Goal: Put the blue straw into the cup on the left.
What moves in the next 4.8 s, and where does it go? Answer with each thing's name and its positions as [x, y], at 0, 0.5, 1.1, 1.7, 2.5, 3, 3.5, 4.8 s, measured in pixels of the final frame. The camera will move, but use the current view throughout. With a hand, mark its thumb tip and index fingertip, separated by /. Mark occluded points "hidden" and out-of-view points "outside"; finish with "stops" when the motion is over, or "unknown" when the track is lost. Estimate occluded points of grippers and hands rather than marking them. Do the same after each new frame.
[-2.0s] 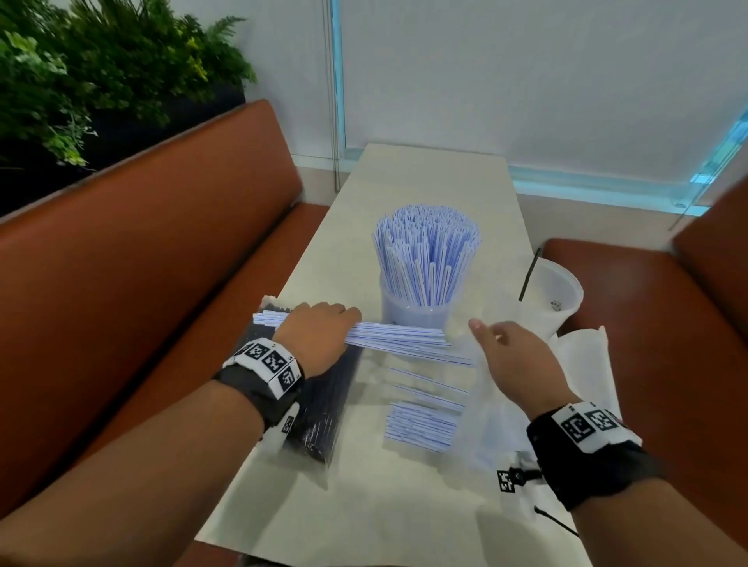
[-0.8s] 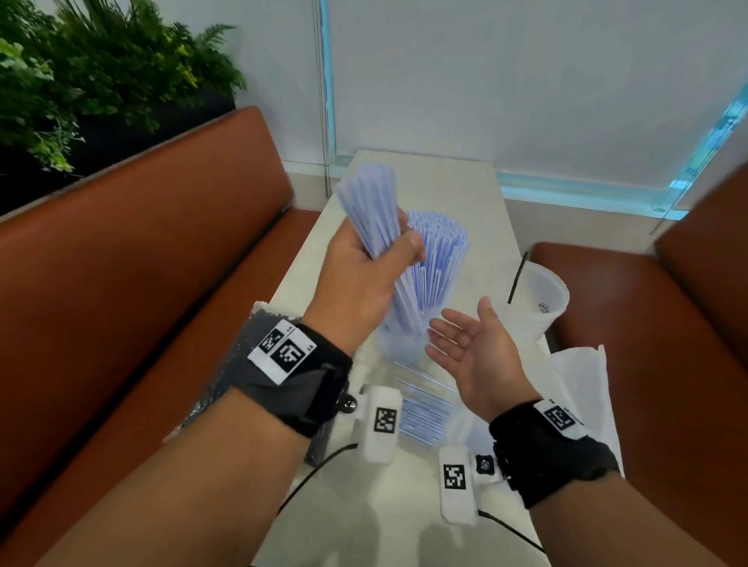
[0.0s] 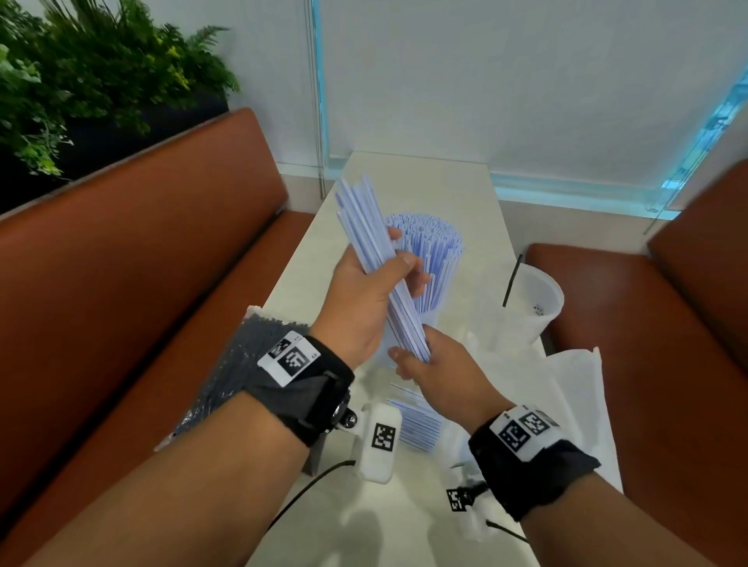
first bunch of blue striped straws: [386, 269] [369, 220] [394, 263] hidden hidden hidden hidden hidden
translucent white plastic bag: [514, 419] [514, 419] [514, 419] [514, 419] [514, 419] [514, 419] [485, 419] [496, 442]
left hand: [408, 259]/[397, 241] [383, 192]/[378, 187] [422, 249]/[392, 226] [447, 275]/[436, 224] [450, 244]/[435, 216] [449, 284]/[430, 214] [419, 406]/[419, 377] [438, 439]/[431, 437]
right hand: [392, 347]/[403, 354] [416, 318]/[423, 315] [413, 315]/[421, 326] [416, 321]/[413, 314] [415, 327]/[411, 320] [440, 327]/[465, 329] [455, 387]/[461, 390] [455, 391]/[461, 397]

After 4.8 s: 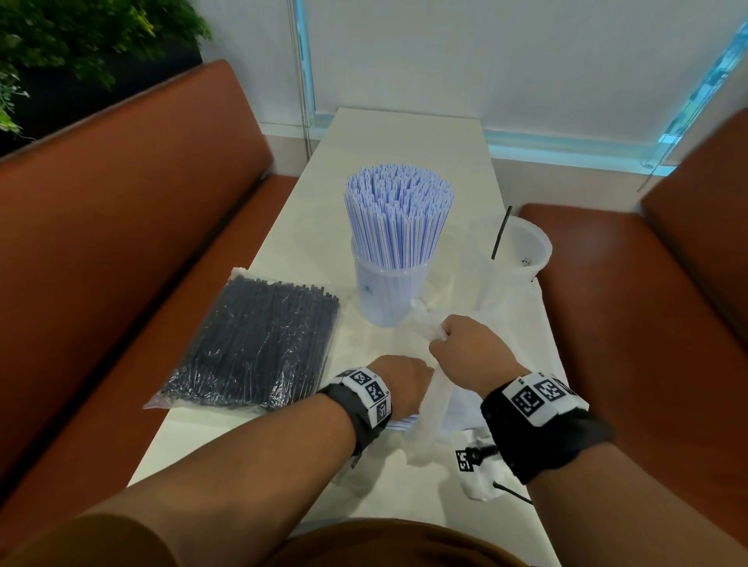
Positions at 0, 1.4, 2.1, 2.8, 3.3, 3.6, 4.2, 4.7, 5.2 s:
second bunch of blue striped straws: hidden [345, 314] [370, 217] [343, 176] [372, 200] [378, 208] [393, 225] hidden hidden
translucent white plastic bag: [479, 386] [471, 368] stops
left hand: [425, 389]/[418, 388] [382, 319]/[388, 303] [397, 210]/[388, 198] [362, 152]/[353, 152] [389, 176]/[380, 185] [411, 182]/[385, 168] [419, 164]/[386, 107] [422, 228]/[411, 175] [437, 193]/[418, 163]
right hand: [441, 342]/[447, 347] [428, 265]/[403, 288] [450, 262]/[410, 280] [407, 295]/[408, 264] [402, 270]/[408, 282] stops

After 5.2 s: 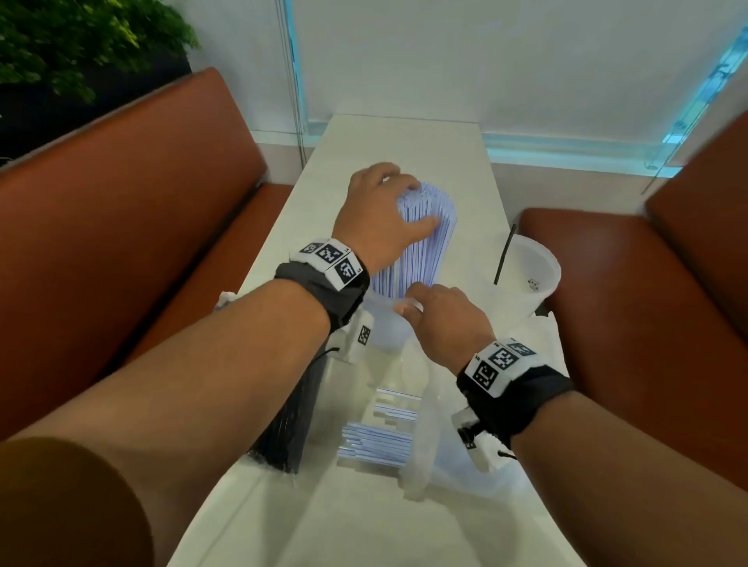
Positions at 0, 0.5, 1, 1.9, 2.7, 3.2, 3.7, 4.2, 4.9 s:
third bunch of blue striped straws: [381, 444] [381, 444] [381, 444] hidden hidden hidden [342, 380] [348, 366] [371, 302]
translucent white plastic bag: [473, 412] [473, 412] [478, 415] [485, 423] [484, 427] [484, 424] [476, 411] stops
left hand: [436, 217]/[414, 184] [416, 240]/[385, 175] [405, 459]/[422, 394] [426, 440]/[433, 420] [427, 434]/[426, 418] [432, 441]/[431, 430] [336, 370]/[348, 364] [333, 365]/[344, 347] [390, 305]/[386, 297]
right hand: [401, 300]/[409, 308] [419, 291]/[426, 299] [439, 379]/[447, 386] [451, 377]/[451, 384] [456, 374]/[456, 386] [452, 379]/[451, 388] [454, 366]/[454, 362] [463, 295]/[435, 300] [480, 281]/[441, 293]

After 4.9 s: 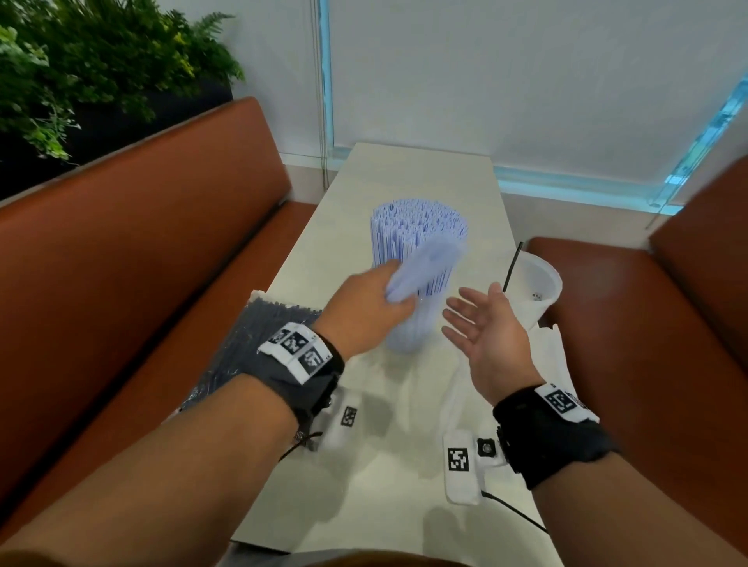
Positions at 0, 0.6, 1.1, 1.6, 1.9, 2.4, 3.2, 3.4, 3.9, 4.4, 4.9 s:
third bunch of blue striped straws: [403, 283] [388, 235] [387, 253] [371, 178] [407, 240] hidden hidden hidden hidden hidden hidden
translucent cup of blue straws: [414, 275] [414, 275] [414, 275] [414, 275] [414, 275] [414, 275] [414, 275] [417, 264] [409, 244] stops
translucent white plastic bag: [493, 403] [493, 403] [493, 403] [493, 403] [493, 403] [493, 403] [493, 403] [493, 403] [493, 403] [488, 409] [452, 378]
left hand: [413, 297]/[409, 290] [418, 241]/[406, 230] [415, 246]/[406, 229] [388, 162]/[377, 159] [422, 236]/[410, 223] [459, 214]/[446, 174] [441, 240]/[412, 195] [465, 271]/[439, 215] [440, 233]/[423, 197] [479, 357]/[446, 341] [390, 304]/[390, 305]
right hand: [491, 283]/[456, 292] [452, 287]/[410, 297] [394, 340]/[409, 342] [419, 301]/[429, 308] [420, 299]/[430, 309] [419, 300]/[427, 306] [418, 301]/[427, 306] [415, 300]/[415, 296] [419, 274]/[417, 266] [517, 369]/[560, 367] [523, 352]/[519, 373]

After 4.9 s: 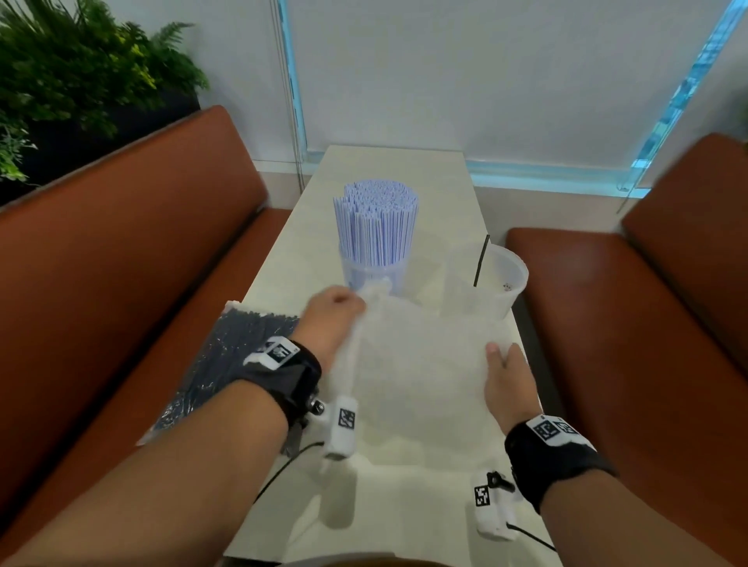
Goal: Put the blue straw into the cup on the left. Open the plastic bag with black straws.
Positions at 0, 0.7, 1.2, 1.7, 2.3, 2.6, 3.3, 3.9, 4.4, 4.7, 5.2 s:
translucent white plastic bag: [423, 374] [419, 371] [402, 395] [387, 397] [381, 384] [361, 382] [401, 350] [386, 357] [394, 375] [391, 385] [428, 409]
left hand: [360, 305]/[360, 306] [386, 318]/[378, 303] [335, 288]/[332, 281] [374, 303]/[372, 316] [323, 294]/[335, 302] [313, 299]/[327, 301] [340, 329]/[352, 332] [317, 321]/[334, 312] [308, 293]/[344, 310] [345, 337]/[342, 322] [405, 409]/[402, 366]
right hand: [494, 343]/[491, 363] [443, 274]/[444, 301] [465, 321]/[483, 287] [393, 282]/[391, 270] [464, 244]/[482, 243] [419, 340]/[426, 374] [481, 308]/[467, 310] [475, 335]/[462, 328] [459, 329]/[461, 320] [445, 359]/[443, 354] [464, 386]/[509, 368]

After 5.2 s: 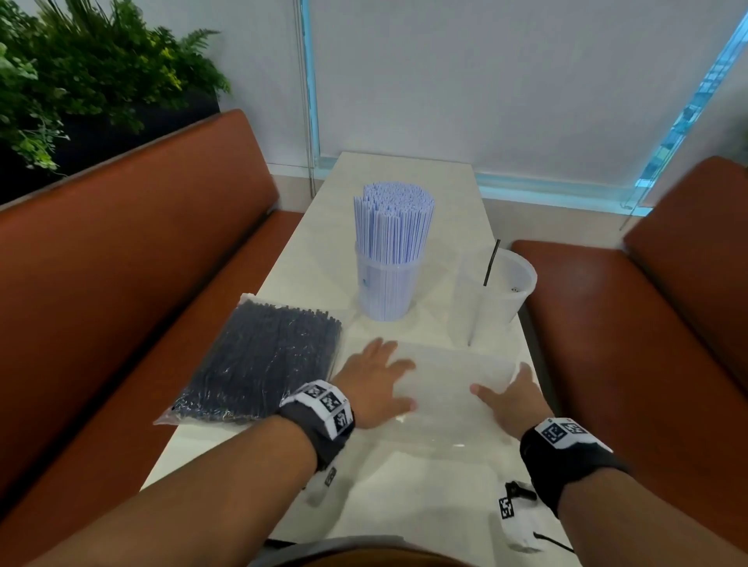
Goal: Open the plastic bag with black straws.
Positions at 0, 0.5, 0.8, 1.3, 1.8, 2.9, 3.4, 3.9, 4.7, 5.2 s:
translucent white plastic bag: [442, 395] [429, 399] [431, 393] [416, 451] stops
plastic bag of black straws: [259, 361] [259, 361] [259, 361] [259, 361] [262, 364] [422, 359] [423, 354] [387, 362] [406, 357] [412, 367]
left hand: [415, 401]/[412, 361] [417, 450]/[424, 377] [423, 461]/[424, 385] [418, 435]/[409, 383] [275, 339]/[236, 321] [381, 303]/[369, 298] [340, 277]/[356, 277] [328, 273]/[342, 274] [317, 266]/[326, 270] [365, 305]/[371, 305]
right hand: [472, 383]/[515, 368] [411, 431]/[436, 369] [428, 461]/[438, 377] [412, 445]/[423, 377] [291, 344]/[315, 366] [479, 308]/[487, 289] [487, 265]/[498, 264] [339, 269]/[336, 277] [482, 281]/[479, 284] [453, 305]/[456, 313]

